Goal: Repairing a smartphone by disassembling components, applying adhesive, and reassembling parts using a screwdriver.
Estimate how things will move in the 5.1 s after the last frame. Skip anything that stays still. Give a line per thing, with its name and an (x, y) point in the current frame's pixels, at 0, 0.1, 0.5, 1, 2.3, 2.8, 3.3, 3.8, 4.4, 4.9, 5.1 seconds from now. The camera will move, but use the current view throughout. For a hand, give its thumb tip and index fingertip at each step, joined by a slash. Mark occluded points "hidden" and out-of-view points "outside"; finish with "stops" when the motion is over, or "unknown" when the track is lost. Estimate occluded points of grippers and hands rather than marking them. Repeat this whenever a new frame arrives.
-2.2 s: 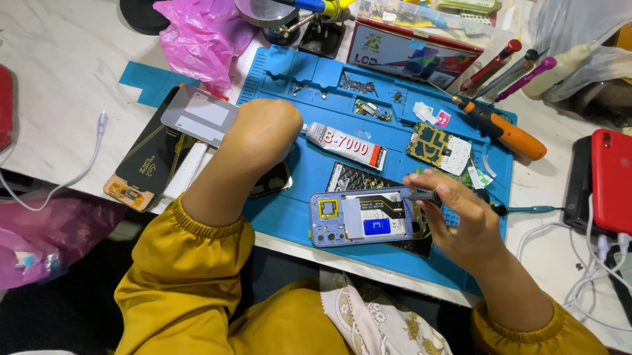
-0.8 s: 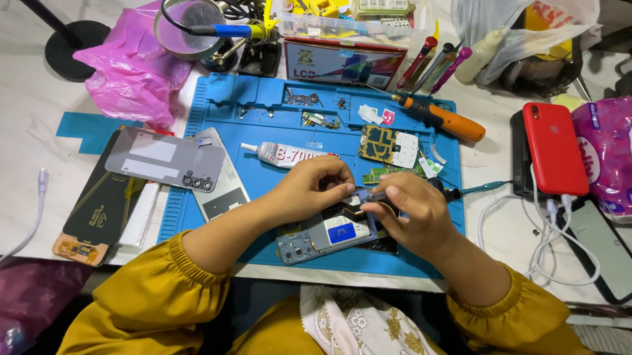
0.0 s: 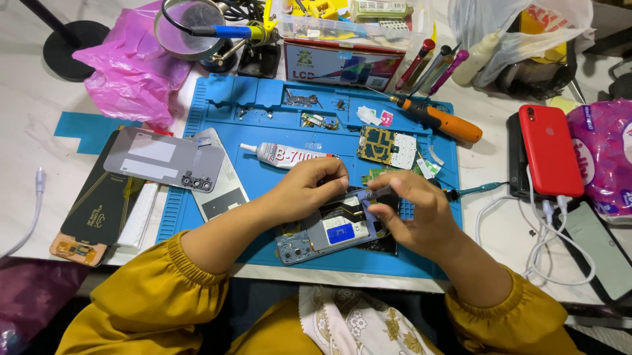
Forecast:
silver precision screwdriver: (380, 191) (380, 192) (412, 189) (424, 204) (423, 204) (427, 207) (418, 209) (398, 183) (378, 183) (380, 187) (375, 188)
left hand: (349, 181)/(344, 190) (349, 180)/(345, 191) (353, 185)/(350, 189) (362, 201)/(361, 201) (360, 203)/(360, 202) (358, 203)/(356, 200) (358, 204)/(357, 201) (350, 194)/(354, 188) (347, 192)/(352, 189) (345, 188)/(351, 185) (346, 187)/(351, 183)
right hand: (368, 205)/(387, 187) (370, 199)/(386, 180) (393, 200)/(443, 174) (402, 210)/(474, 211) (401, 209)/(473, 210) (403, 212)/(475, 213) (396, 215)/(464, 215) (387, 192)/(415, 170) (376, 188)/(385, 166) (374, 191)/(390, 176) (370, 193)/(383, 178)

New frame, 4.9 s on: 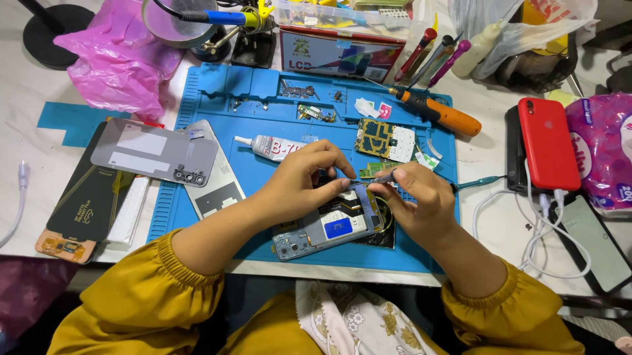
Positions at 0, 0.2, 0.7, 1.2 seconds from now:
left hand: (345, 180)/(352, 177) (346, 179)/(352, 175) (321, 158)/(325, 151) (252, 160)/(259, 139)
right hand: (375, 183)/(393, 168) (371, 185)/(386, 170) (375, 189)/(389, 176) (380, 195)/(404, 176)

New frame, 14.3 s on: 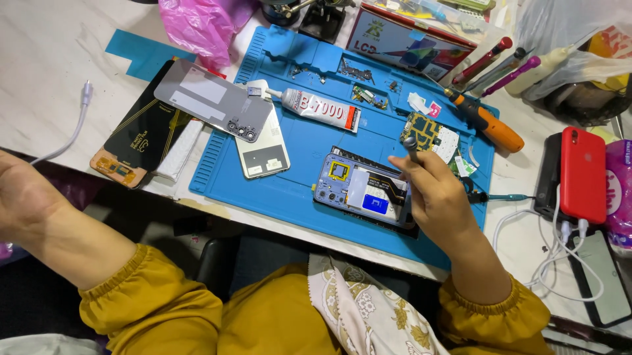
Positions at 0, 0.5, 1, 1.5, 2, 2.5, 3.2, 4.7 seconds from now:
silver precision screwdriver: (412, 151) (399, 165) (428, 158) (449, 135) (465, 136) (482, 142) (517, 176) (501, 167)
right hand: (412, 172)/(390, 157) (409, 174)/(389, 176) (431, 170)/(411, 161) (452, 151)/(428, 151) (467, 148)/(446, 145) (461, 147)/(472, 127) (481, 171)/(577, 182) (465, 168)/(551, 172)

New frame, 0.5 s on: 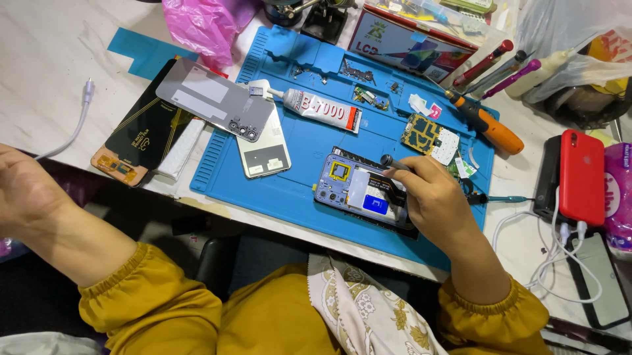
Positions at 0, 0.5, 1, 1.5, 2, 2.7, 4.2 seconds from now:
silver precision screwdriver: (397, 165) (426, 158) (447, 135) (463, 136) (480, 142) (514, 175) (498, 166)
right hand: (407, 174)/(388, 175) (429, 170)/(410, 161) (450, 151)/(426, 151) (465, 148)/(444, 145) (459, 147)/(470, 127) (479, 170)/(573, 182) (463, 168)/(548, 171)

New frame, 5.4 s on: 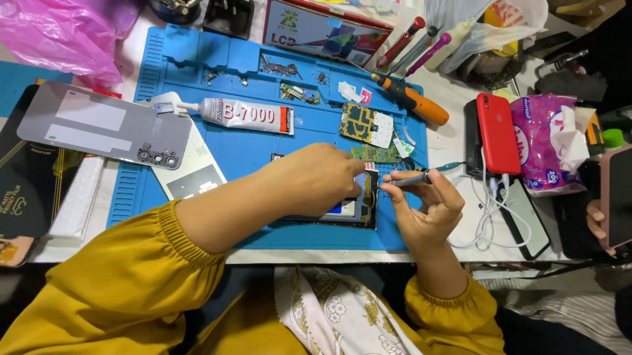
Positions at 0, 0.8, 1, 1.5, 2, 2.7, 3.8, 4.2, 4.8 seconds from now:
silver precision screwdriver: (410, 180) (405, 187) (401, 188) (406, 188) (395, 188) (393, 191) (390, 194) (399, 188) (401, 186)
left hand: (338, 189)/(350, 193) (341, 158)/(353, 163) (291, 104)/(301, 111) (294, 104)/(302, 105) (293, 106)/(300, 107) (294, 107)/(299, 104) (304, 109)/(309, 114) (316, 109)/(321, 110) (337, 130)/(340, 128)
right hand: (388, 186)/(437, 169) (385, 194)/(422, 183) (394, 194)/(419, 187) (387, 195)/(428, 181) (383, 193)/(412, 179) (381, 196)/(411, 184) (379, 197)/(408, 191) (383, 193)/(421, 180) (384, 188)/(424, 172)

